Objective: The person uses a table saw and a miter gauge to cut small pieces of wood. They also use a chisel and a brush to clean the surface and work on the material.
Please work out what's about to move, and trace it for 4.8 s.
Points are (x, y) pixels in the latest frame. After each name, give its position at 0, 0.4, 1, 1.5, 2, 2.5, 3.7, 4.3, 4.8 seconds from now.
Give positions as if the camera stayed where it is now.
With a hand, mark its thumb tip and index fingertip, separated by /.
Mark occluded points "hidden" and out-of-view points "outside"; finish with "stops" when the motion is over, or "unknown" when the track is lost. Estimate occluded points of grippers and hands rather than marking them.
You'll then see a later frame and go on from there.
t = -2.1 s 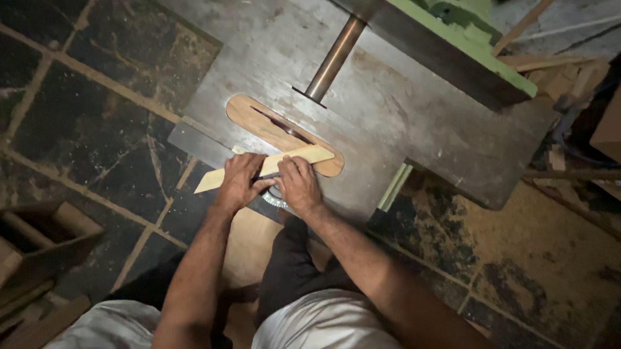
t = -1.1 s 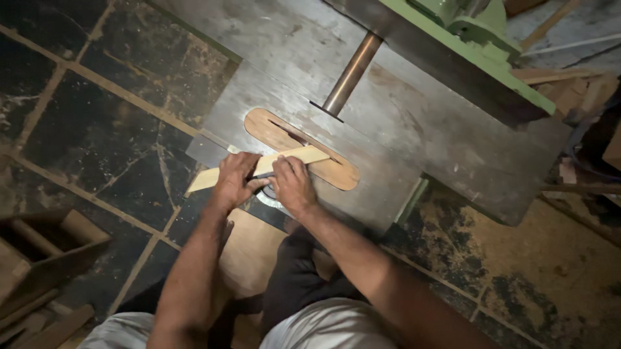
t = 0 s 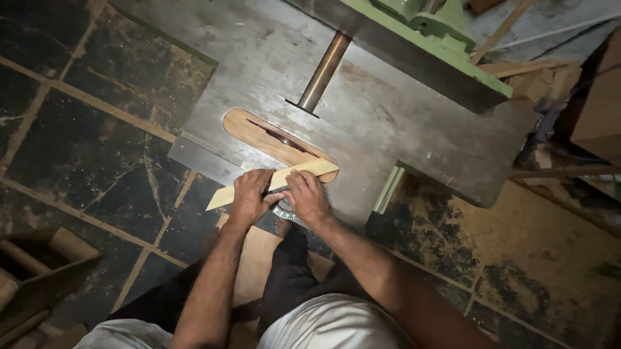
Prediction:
pale wood strip with mitered ends: (274, 181) (277, 184) (306, 201) (312, 205) (416, 192) (451, 164) stops
black miter gauge with metal bar: (283, 205) (287, 209) (316, 227) (331, 229) (367, 229) (351, 223) (353, 232) stops
left hand: (284, 196)/(273, 169) (286, 201)/(276, 173) (308, 222)/(307, 194) (302, 223)/(307, 200) (364, 242)/(365, 225) (344, 232)/(335, 214) (347, 232)/(347, 223) stops
right hand: (287, 195)/(288, 176) (290, 199)/(291, 180) (317, 218)/(322, 201) (343, 226)/(353, 200) (448, 225)/(454, 212) (446, 208)/(457, 200) (369, 244)/(374, 242) (374, 247)/(378, 240) (359, 240)/(390, 219)

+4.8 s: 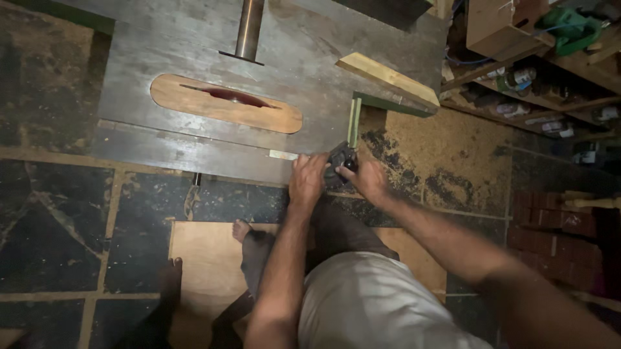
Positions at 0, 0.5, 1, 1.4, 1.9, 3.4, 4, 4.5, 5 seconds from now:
black miter gauge with metal bar: (335, 168) (333, 167) (333, 166) (333, 166) (332, 166) (331, 161) (334, 168) (393, 196) (420, 201)
left hand: (328, 164)/(328, 154) (328, 163)/(327, 154) (327, 162)/(326, 153) (327, 162)/(326, 152) (327, 163)/(325, 154) (325, 159)/(325, 152) (331, 166)/(328, 157) (377, 213)/(379, 224) (434, 207)/(423, 187)
right hand: (340, 172)/(360, 143) (339, 168)/(351, 143) (338, 168)/(350, 143) (337, 167)/(349, 142) (337, 167)/(349, 142) (351, 166)/(349, 164) (345, 172)/(349, 164) (421, 192)/(425, 190) (439, 213)/(442, 209)

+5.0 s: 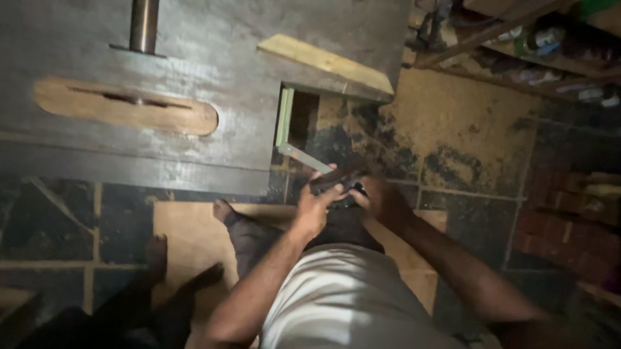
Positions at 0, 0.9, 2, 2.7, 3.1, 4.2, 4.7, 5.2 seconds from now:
black miter gauge with metal bar: (340, 183) (335, 211) (326, 182) (339, 170) (341, 172) (329, 163) stops
left hand: (339, 189)/(334, 168) (322, 217)/(329, 187) (323, 190)/(321, 173) (336, 174)/(331, 158) (340, 175)/(334, 159) (283, 155)/(287, 145) stops
right hand: (353, 195)/(361, 190) (319, 206)/(319, 201) (335, 191)/(343, 200) (352, 174)/(362, 180) (354, 175)/(354, 174) (348, 167)/(357, 159) (348, 167)/(364, 163) (345, 167)/(355, 158)

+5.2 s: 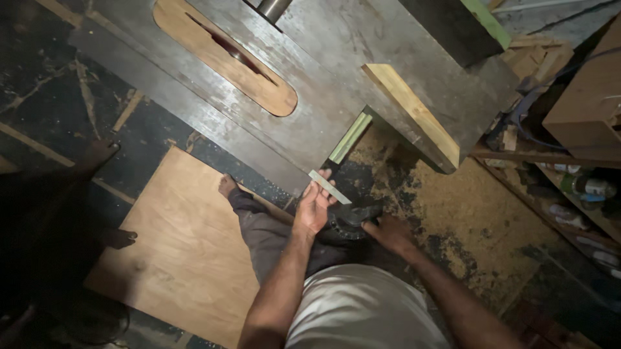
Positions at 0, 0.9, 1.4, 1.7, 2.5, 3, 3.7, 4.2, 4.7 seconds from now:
pale wood strip with mitered ends: (414, 112) (414, 112) (414, 112) (381, 86) (230, 153) (192, 125) (163, 105) (152, 91) (150, 89)
black miter gauge with metal bar: (351, 219) (317, 174) (268, 141) (255, 152) (255, 152) (218, 149) (181, 134) (169, 124) (165, 122)
left hand: (312, 184)/(321, 175) (307, 188)/(318, 197) (257, 154)/(253, 162) (245, 171)/(245, 183) (229, 164)/(228, 139) (207, 144)/(198, 108) (175, 124)/(167, 89) (162, 113)/(158, 77) (162, 111)/(158, 80)
right hand: (364, 226)/(375, 220) (327, 184)/(341, 189) (279, 147)/(296, 152) (378, 125)/(404, 103) (288, 183)/(288, 162) (227, 161)/(223, 130) (186, 119)/(182, 103) (169, 109)/(166, 89) (166, 108)/(163, 87)

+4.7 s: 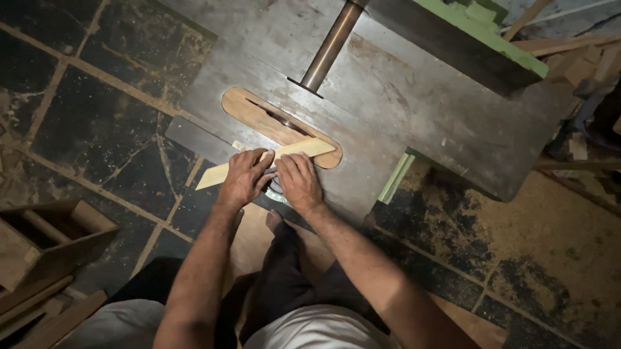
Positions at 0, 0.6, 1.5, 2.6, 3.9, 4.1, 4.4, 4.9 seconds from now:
pale wood strip with mitered ends: (266, 161) (263, 157) (260, 155) (248, 146) (301, 191) stops
black miter gauge with metal bar: (274, 185) (271, 182) (268, 181) (255, 172) (317, 206) stops
left hand: (273, 177)/(273, 152) (271, 175)/(270, 149) (268, 172)/(268, 146) (253, 164)/(254, 137) (306, 201)/(308, 179) (310, 202)/(307, 179) (311, 202)/(307, 182) (303, 209)/(299, 181)
right hand: (277, 175)/(277, 159) (275, 172)/(274, 156) (272, 169)/(272, 155) (260, 159)/(259, 146) (323, 214)/(335, 195) (326, 220)/(340, 202) (322, 214)/(335, 198) (323, 212)/(334, 197)

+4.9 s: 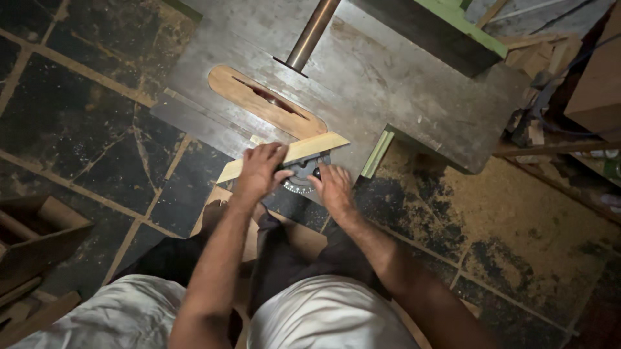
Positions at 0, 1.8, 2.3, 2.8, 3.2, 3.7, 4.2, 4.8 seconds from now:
pale wood strip with mitered ends: (283, 155) outside stops
black miter gauge with metal bar: (302, 174) hidden hidden hidden hidden hidden hidden (237, 144)
left hand: (290, 173)/(284, 146) (473, 286)/(463, 263) (564, 341)/(557, 316) (568, 334)/(561, 310) (551, 332)/(546, 306) (530, 290)/(559, 277) (589, 324)/(597, 301) (610, 323)/(598, 315)
right hand: (309, 179)/(319, 163) (519, 275)/(517, 270) outside (587, 324)/(579, 324) (581, 294)/(594, 295) (611, 331)/(613, 327) (599, 337)/(589, 339) (562, 300)/(554, 284)

